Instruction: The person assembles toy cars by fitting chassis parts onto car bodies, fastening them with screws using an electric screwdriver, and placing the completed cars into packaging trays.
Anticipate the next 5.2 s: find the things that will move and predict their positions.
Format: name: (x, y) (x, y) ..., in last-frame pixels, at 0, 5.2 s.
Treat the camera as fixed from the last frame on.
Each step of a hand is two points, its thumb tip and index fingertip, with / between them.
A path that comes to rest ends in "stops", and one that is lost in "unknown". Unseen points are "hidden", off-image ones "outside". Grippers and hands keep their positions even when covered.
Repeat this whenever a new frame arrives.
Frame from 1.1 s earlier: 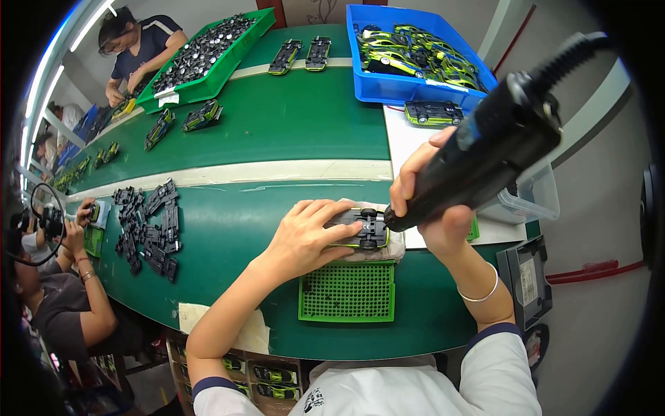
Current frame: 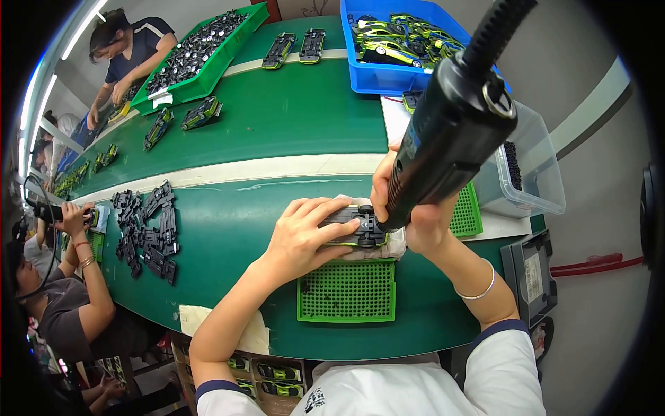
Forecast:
black electric screwdriver: (442, 140) (583, 164)
left hand: (344, 247)/(356, 224) (167, 295)/(159, 295)
right hand: (426, 215)/(396, 135) (644, 186)/(632, 158)

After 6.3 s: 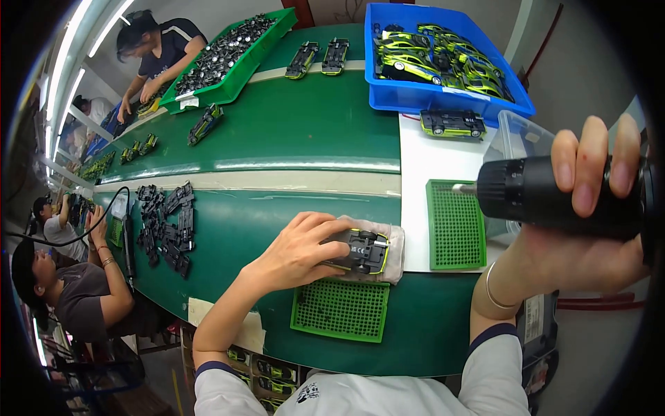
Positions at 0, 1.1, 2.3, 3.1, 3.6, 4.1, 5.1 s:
black electric screwdriver: (561, 194) (528, 203) (373, 300) (371, 296) (344, 307) (333, 306) (256, 177)
lime-green toy car with black chassis: (351, 250) (335, 251) (326, 253) (322, 253) (324, 252) (324, 252) (320, 256)
left hand: (338, 271)/(344, 252) (308, 273)/(314, 219) (314, 264)/(303, 241) (311, 267)/(304, 243) (327, 290)/(317, 284) (323, 280)/(320, 277) (309, 262)/(295, 246)

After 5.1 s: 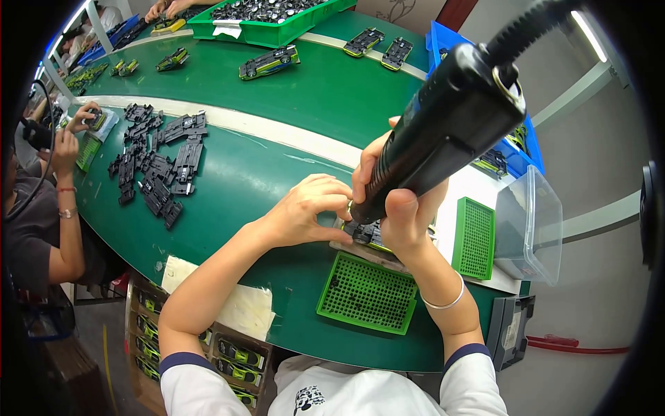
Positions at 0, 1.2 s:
black electric screwdriver: (436, 130) (449, 254)
right hand: (409, 196)/(402, 115) (457, 338)/(438, 213)

